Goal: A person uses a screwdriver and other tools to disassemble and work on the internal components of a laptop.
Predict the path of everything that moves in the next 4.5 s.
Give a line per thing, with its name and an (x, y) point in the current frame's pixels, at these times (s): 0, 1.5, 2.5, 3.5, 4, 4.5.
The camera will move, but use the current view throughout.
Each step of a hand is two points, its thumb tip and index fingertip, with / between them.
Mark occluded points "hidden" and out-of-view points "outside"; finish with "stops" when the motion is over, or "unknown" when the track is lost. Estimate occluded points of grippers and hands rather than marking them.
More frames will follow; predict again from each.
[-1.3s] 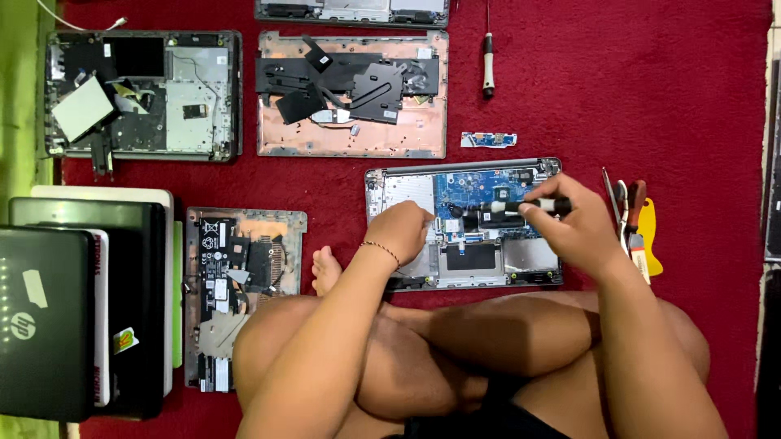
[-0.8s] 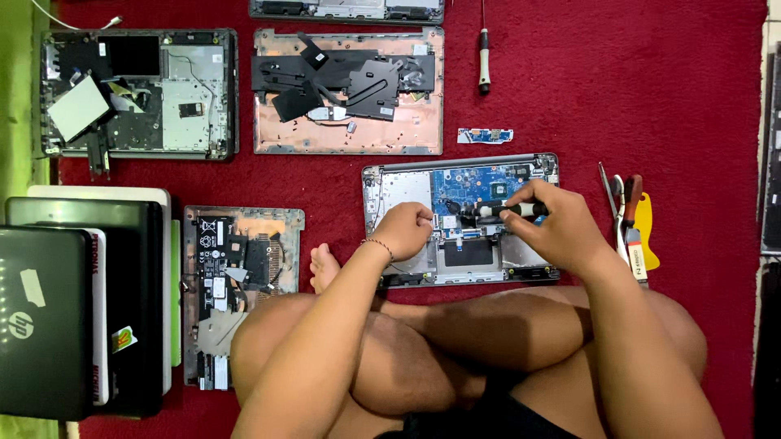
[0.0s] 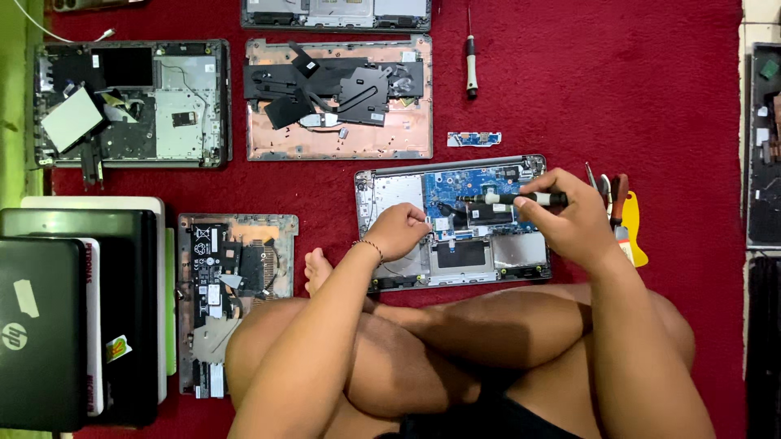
black and silver screwdriver: (517, 199) (619, 184) (564, 226) (556, 221) (562, 229) (543, 235)
left hand: (426, 230)/(421, 224) (467, 230)/(464, 232) (535, 232)/(534, 231) (536, 234)/(532, 234) (529, 242)/(530, 236) (508, 236)/(509, 200)
right hand: (521, 204)/(521, 192) (619, 195)/(622, 182) (555, 236)/(549, 229) (554, 236)/(555, 230) (554, 240)/(554, 227) (543, 248)/(547, 232)

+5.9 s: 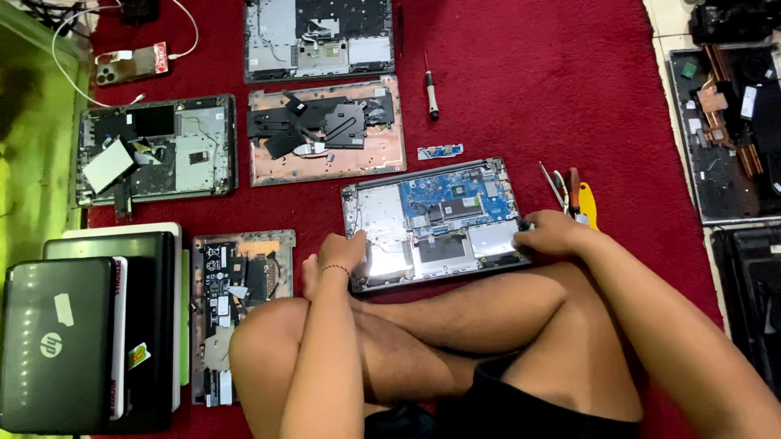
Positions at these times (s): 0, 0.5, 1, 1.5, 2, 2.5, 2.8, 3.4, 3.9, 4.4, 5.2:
black and silver screwdriver: (525, 224) (536, 217) (517, 222) (509, 171) (527, 160) (505, 163) (535, 127) (538, 155) (530, 154) (527, 153) (521, 146)
left hand: (369, 240)/(348, 246) (359, 221)/(345, 238) (350, 250)/(348, 245) (436, 230)/(421, 190) (453, 243)/(435, 194) (451, 244)/(435, 193) (453, 242)/(437, 197) (452, 234)/(437, 191) (452, 233)/(441, 190) unknown
right hand: (509, 238)/(526, 235) (516, 228)/(521, 231) (508, 240)/(520, 226) (507, 182)/(499, 153) (498, 169)/(495, 157) (505, 166)/(503, 159) (511, 135)/(508, 127) (539, 154)/(549, 149) (533, 152)/(543, 149) (531, 153)/(538, 149) (522, 152)/(522, 119)

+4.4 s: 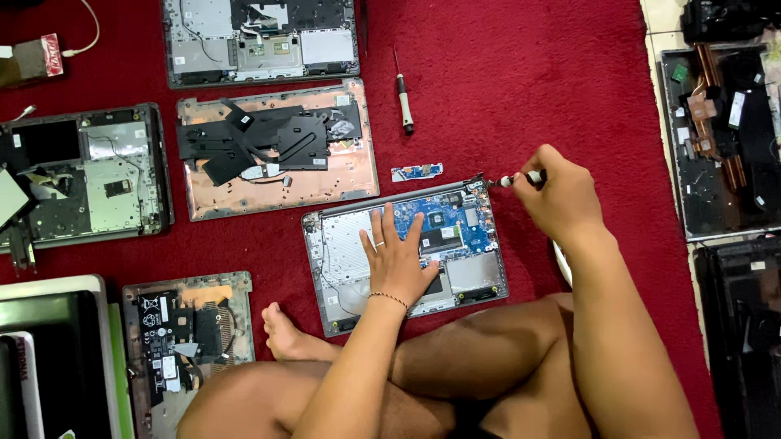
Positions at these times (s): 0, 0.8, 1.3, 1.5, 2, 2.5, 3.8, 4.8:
black and silver screwdriver: (517, 179) (512, 174) (509, 177) (512, 175) (515, 177) (527, 192) hidden (471, 197)
right hand: (522, 180)/(530, 175) (514, 181)/(514, 142) (513, 187)/(512, 146) (514, 178)/(518, 149) (514, 180)/(519, 158) (536, 187)/(544, 190) (319, 260)/(305, 266) (476, 208)/(479, 195)

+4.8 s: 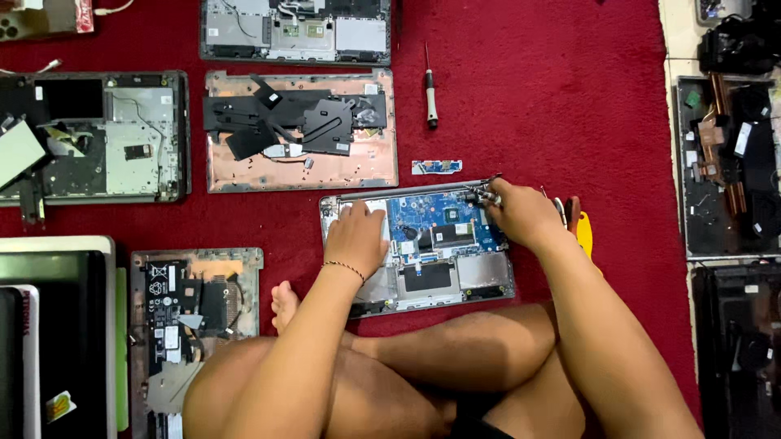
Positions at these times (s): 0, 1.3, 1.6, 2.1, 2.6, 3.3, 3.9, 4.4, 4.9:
black and silver screwdriver: (487, 196) (494, 185) (494, 182) (497, 180) (494, 182) (520, 166) (506, 179) (499, 175) (496, 174)
left hand: (384, 242)/(379, 216) (390, 244)/(384, 213) (392, 245)/(386, 214) (395, 256)/(385, 219) (417, 261)/(397, 207) (414, 259)/(398, 206) (411, 260)/(391, 204) stops
right hand: (491, 207)/(495, 195) (489, 195)/(493, 190) (488, 192)/(492, 188) (488, 193)/(491, 185) (487, 195)/(491, 188) (501, 179)/(503, 179) (494, 197)/(494, 187) (484, 185)/(487, 176) (487, 182)/(495, 179)

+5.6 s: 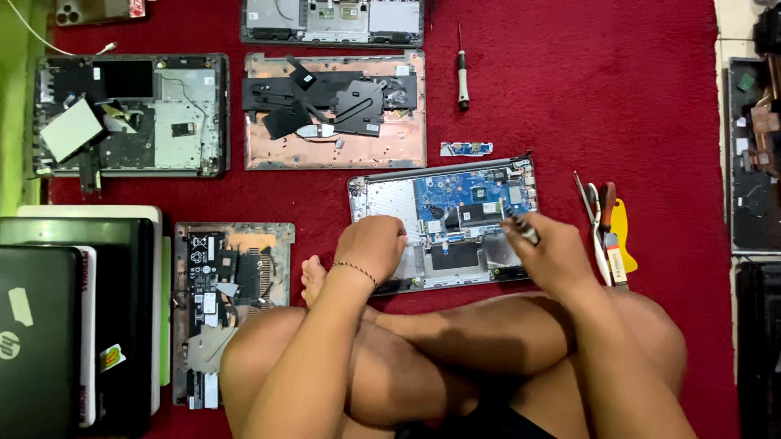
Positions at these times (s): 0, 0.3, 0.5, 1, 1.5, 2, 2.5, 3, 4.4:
black and silver screwdriver: (524, 228) (527, 198) (527, 202) (519, 199) stops
left hand: (399, 238)/(401, 235) (434, 234)/(437, 227) (444, 239)/(455, 221) (449, 241)/(457, 218) (447, 237)/(454, 215) (447, 241)/(457, 213) (444, 238)/(457, 217) (456, 217)/(459, 215) (462, 217)/(459, 216)
right hand: (506, 227)/(512, 233) (507, 206)/(518, 208) (513, 213)/(521, 209) (505, 214)/(516, 211) (502, 213)/(515, 209) (507, 211)/(512, 209) stops

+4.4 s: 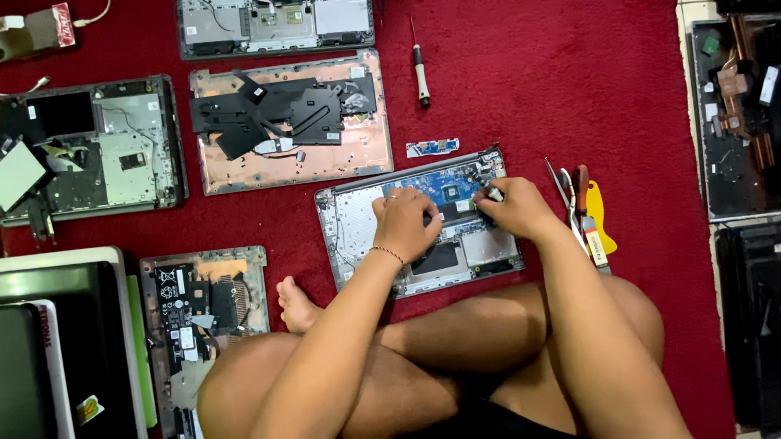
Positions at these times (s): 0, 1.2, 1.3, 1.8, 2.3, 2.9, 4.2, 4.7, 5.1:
black and silver screwdriver: (491, 190) (487, 192) (486, 194) (483, 192) (453, 209) (455, 209) (480, 195) (492, 175) (493, 186)
RAM module: (455, 211) (455, 211) (455, 211) (455, 211) (455, 211) (455, 211) (456, 215) (448, 181) (428, 200)
left hand: (436, 218)/(433, 217) (424, 216)/(420, 220) (423, 213)/(417, 215) (429, 217)/(430, 213) (433, 219)/(429, 213) (432, 231)/(424, 217) (438, 222)/(433, 215) (426, 193)/(427, 181) (414, 198)/(406, 179)
right hand: (478, 204)/(483, 199) (475, 206)/(480, 199) (477, 208)/(480, 201) (477, 206)/(475, 200) (453, 217)/(445, 205) (452, 221)/(447, 214) (471, 209)/(476, 205) (467, 186)/(468, 177) (462, 194)/(475, 184)

